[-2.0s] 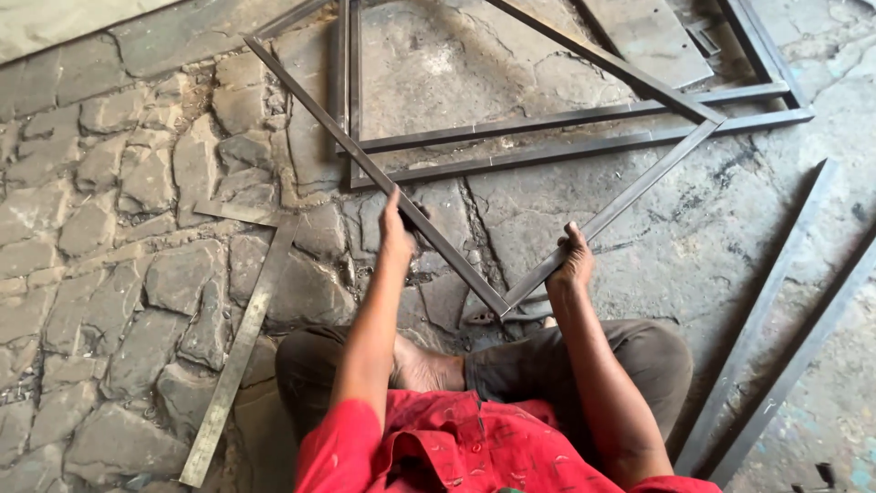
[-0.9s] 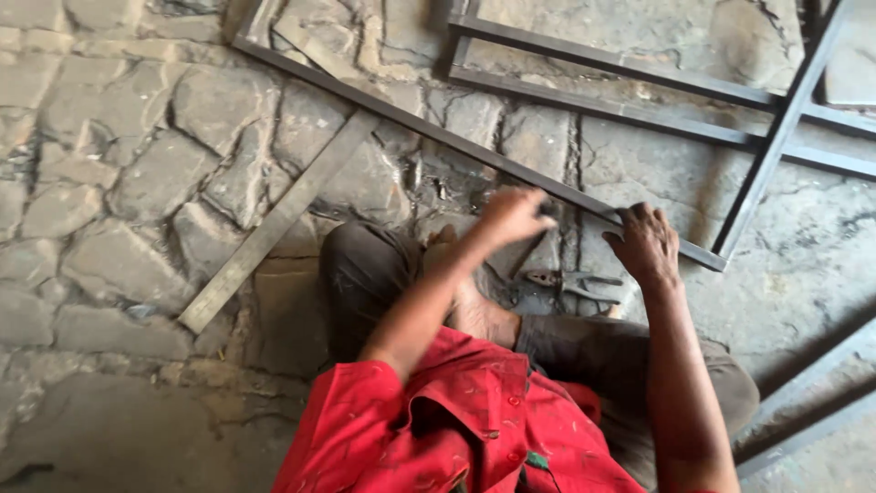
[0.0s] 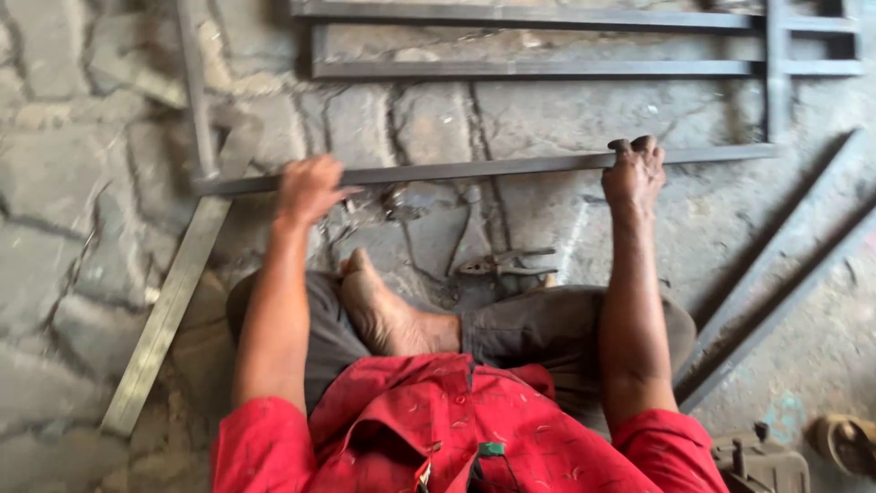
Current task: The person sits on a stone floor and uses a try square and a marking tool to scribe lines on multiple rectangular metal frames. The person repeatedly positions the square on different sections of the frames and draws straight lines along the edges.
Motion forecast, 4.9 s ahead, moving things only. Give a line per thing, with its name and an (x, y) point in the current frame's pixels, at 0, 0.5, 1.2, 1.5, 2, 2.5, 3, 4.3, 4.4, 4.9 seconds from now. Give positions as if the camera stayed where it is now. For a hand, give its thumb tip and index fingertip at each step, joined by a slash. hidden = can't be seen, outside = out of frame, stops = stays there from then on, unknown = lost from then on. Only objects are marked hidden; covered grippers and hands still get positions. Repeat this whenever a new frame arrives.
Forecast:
rectangular metal frame: (486, 168) (481, 196) stops
steel try square: (192, 260) (183, 271) (218, 268) (326, 180) (353, 173) (358, 172) (361, 170) (349, 181) (341, 187) (328, 190)
small marking tool: hidden hidden hidden hidden hidden (517, 157) (525, 155) (529, 173) (516, 178) (482, 178)
left hand: (359, 194)/(332, 179) (277, 150)/(245, 137) (322, 156)/(298, 120) (451, 176)/(451, 131) (481, 174)/(481, 130) (472, 172)/(448, 137) (474, 174)/(447, 139) (455, 182)/(431, 148) (442, 187)/(420, 160) (425, 195)/(399, 165)
right hand: (611, 169)/(609, 143) (541, 171)/(539, 147) (520, 162)/(522, 142) (499, 172)/(498, 151) (491, 155)/(495, 147) (505, 163)/(505, 150) (510, 165)/(513, 148) (536, 174)/(533, 162) (525, 177)/(522, 175) (485, 180)/(491, 178)

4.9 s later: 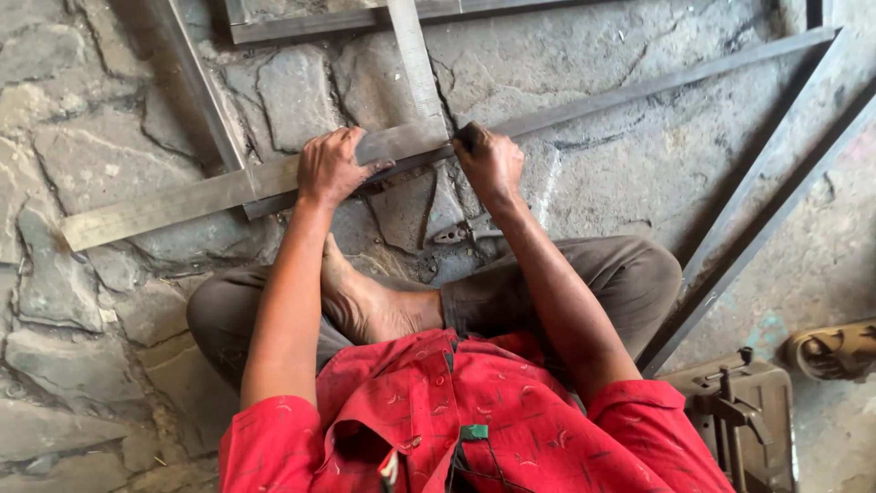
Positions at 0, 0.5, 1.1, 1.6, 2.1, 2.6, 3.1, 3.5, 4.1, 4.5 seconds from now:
rectangular metal frame: (541, 119) (541, 119) (541, 119) (541, 119) (541, 119) (541, 119) (541, 119) (541, 119) (578, 116) (521, 111)
steel try square: (287, 175) (290, 175) (296, 200) (299, 204) (295, 209) (286, 211) (290, 209) (288, 207) (259, 213) (213, 205)
small marking tool: (453, 140) (453, 141) (485, 114) (466, 111) (441, 134) (431, 138) (439, 145) (439, 142) (492, 129) (493, 109)
left hand: (395, 167)/(360, 135) (391, 168)/(354, 134) (363, 194)/(379, 142) (372, 208)/(388, 159) (374, 210)/(386, 160) (369, 210)/(385, 161) (371, 210)/(386, 161) (372, 209)/(386, 159) (346, 200)/(345, 148) (304, 187)/(293, 131)
right hand: (457, 142)/(463, 139) (456, 140)/(455, 145) (486, 113)/(488, 106) (472, 112)/(472, 108) (445, 135)/(447, 134) (446, 146)/(440, 139) (438, 141)/(441, 137) (446, 138)/(446, 140) (500, 126)/(484, 122) (489, 139)/(489, 119)

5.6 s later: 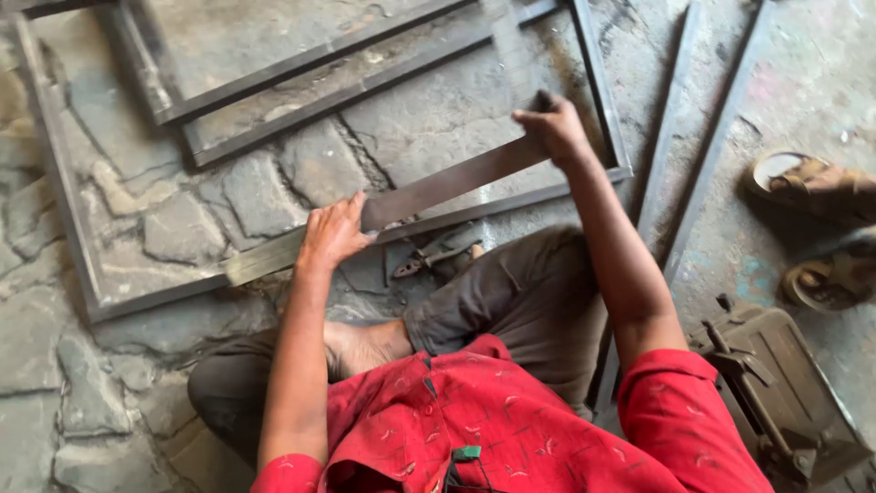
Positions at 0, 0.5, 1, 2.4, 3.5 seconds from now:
steel try square: (438, 189) (467, 188) (468, 195) (467, 203) (470, 206)
small marking tool: (537, 101) (605, 104) (616, 111) (455, 224) (458, 231)
left hand: (373, 231)/(359, 189) (405, 226)/(364, 213) (410, 228)/(372, 215) (408, 242)/(376, 227) (410, 246)/(379, 230)
right hand: (514, 116)/(523, 109) (582, 119)/(601, 100) (599, 119)/(618, 96) (453, 227)/(469, 222) (460, 232)/(469, 230)

